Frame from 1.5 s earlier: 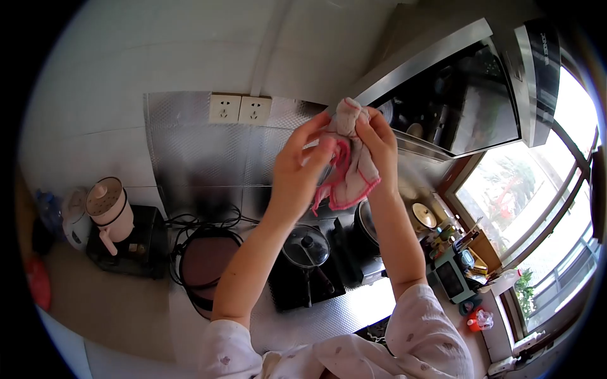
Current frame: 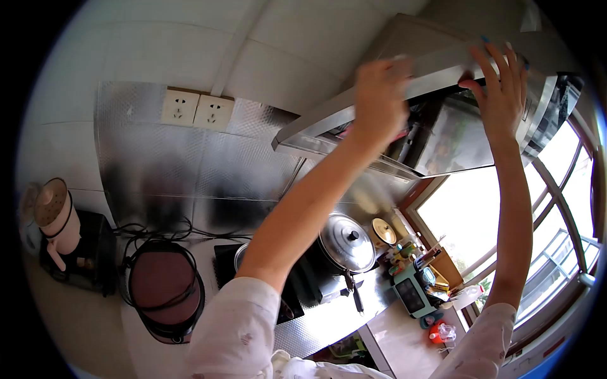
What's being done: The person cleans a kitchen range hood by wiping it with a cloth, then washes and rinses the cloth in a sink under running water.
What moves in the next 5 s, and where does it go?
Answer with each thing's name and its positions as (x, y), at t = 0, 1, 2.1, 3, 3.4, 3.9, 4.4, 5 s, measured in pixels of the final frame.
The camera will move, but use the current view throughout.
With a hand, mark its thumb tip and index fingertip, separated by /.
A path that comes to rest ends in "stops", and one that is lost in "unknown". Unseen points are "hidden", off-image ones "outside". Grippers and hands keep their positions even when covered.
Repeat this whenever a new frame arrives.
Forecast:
white cloth with pink trim: (391, 128) (278, 141) (285, 145) (292, 157) (293, 165) (274, 170) (280, 169) (277, 296)
left hand: (400, 78)/(408, 64) (296, 124)/(298, 115) (294, 127)/(297, 120) (283, 129)/(286, 123) (280, 137)/(281, 130) (265, 148)/(265, 143) (272, 144)/(273, 139) (277, 297)/(269, 276)
right hand: (466, 78)/(473, 49) (463, 75)/(472, 47) (463, 75)/(470, 48) (466, 72)/(473, 45) (467, 70)/(473, 45) (467, 71)/(477, 47) (462, 71)/(476, 50) (279, 301)/(283, 284)

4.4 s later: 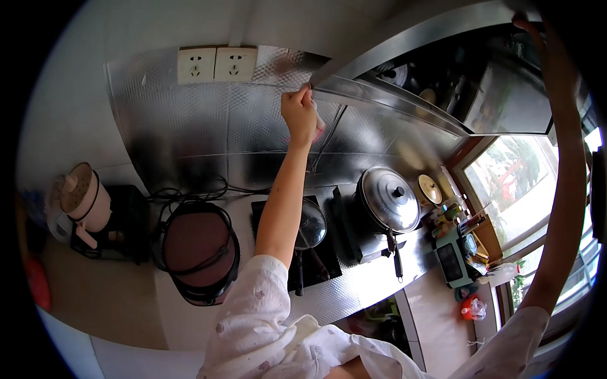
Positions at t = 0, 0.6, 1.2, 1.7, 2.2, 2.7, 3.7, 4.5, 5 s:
white cloth with pink trim: (316, 118) (311, 260) (380, 293) (408, 278) (442, 239) (454, 166) (451, 131) (426, 121) (442, 127)
left hand: (305, 91)/(306, 86) (311, 262)/(304, 238) (381, 309)/(372, 283) (410, 291)/(411, 277) (378, 268)/(376, 262) (384, 265)/(379, 261) (373, 278)/(367, 272) (374, 283)/(368, 278) (377, 276)/(373, 272)

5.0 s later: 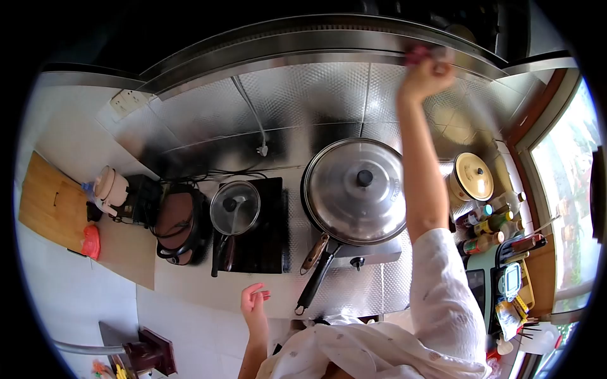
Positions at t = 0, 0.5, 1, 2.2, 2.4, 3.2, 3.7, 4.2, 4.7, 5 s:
white cloth with pink trim: (426, 56) (431, 66) (266, 55) (276, 51) (184, 84) (219, 73) (159, 92) (233, 59) (249, 57) (183, 76)
left hand: (259, 292)/(259, 285) (248, 295)/(248, 288) (234, 298)/(235, 292) (217, 290)/(218, 285) (203, 290)/(206, 285) (191, 291)/(192, 286) (182, 292)/(183, 288) (179, 292)/(180, 287) (175, 292)/(177, 287) (174, 299)/(174, 293)
right hand: (424, 56)/(436, 58) (437, 61)/(446, 64) (271, 63)/(271, 52) (278, 51)/(285, 45) (191, 83)/(184, 73) (227, 67)/(226, 61) (164, 94)/(157, 88) (228, 56)/(240, 50) (244, 55)/(251, 49) (186, 81)/(185, 78)

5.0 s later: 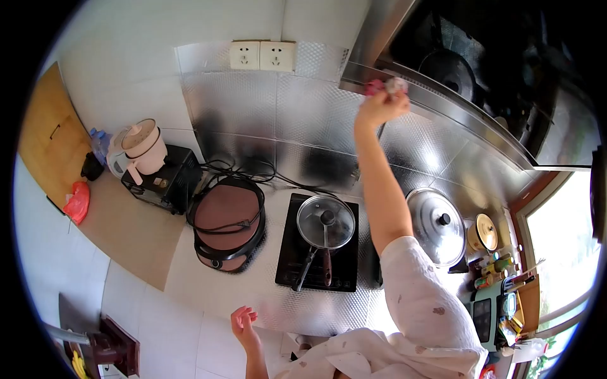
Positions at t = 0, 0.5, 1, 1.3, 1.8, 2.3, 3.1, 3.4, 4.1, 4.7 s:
white cloth with pink trim: (387, 87) (303, 116) (535, 214) (570, 220) hidden (570, 169) (588, 176) (529, 171) (521, 171) (514, 219)
left hand: (243, 314)/(243, 308) (250, 329)/(249, 323) (372, 295)/(372, 285) (450, 275)/(451, 269) (473, 273)/(473, 266) (463, 270)/(460, 263) (454, 263)/(451, 261) (452, 270)/(450, 267) (437, 271)/(435, 269) (547, 261)/(555, 243)
right hand: (386, 93)/(391, 91) (324, 89)/(321, 70) (547, 204)/(549, 177) (574, 220)/(576, 218) unknown

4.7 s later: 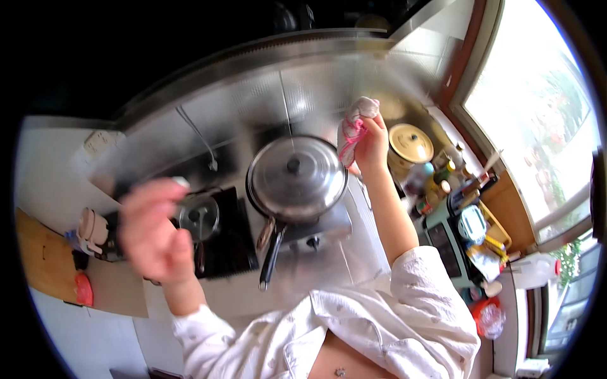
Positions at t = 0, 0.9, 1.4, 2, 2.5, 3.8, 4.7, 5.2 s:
white cloth with pink trim: (356, 126) outside outside hidden hidden outside outside outside
right hand: (360, 117)/(361, 105) outside unknown

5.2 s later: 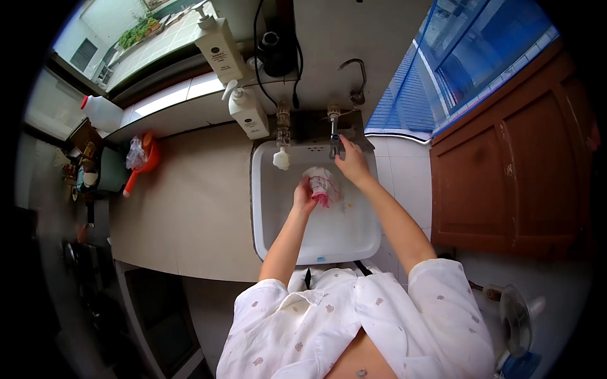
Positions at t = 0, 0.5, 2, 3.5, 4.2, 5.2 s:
white cloth with pink trim: (321, 186) (329, 176) (333, 209) (326, 192) (329, 192) (330, 200)
left hand: (304, 175)/(314, 171) (316, 161)/(324, 159) (330, 184)/(338, 188) (323, 182)/(330, 184) (309, 191)/(310, 190) (328, 187)/(334, 192)
right hand: (335, 156)/(340, 135) (344, 159)/(341, 150) (332, 180)/(332, 183) (324, 186)/(324, 187) (337, 190)/(333, 181) (326, 179)/(329, 183)

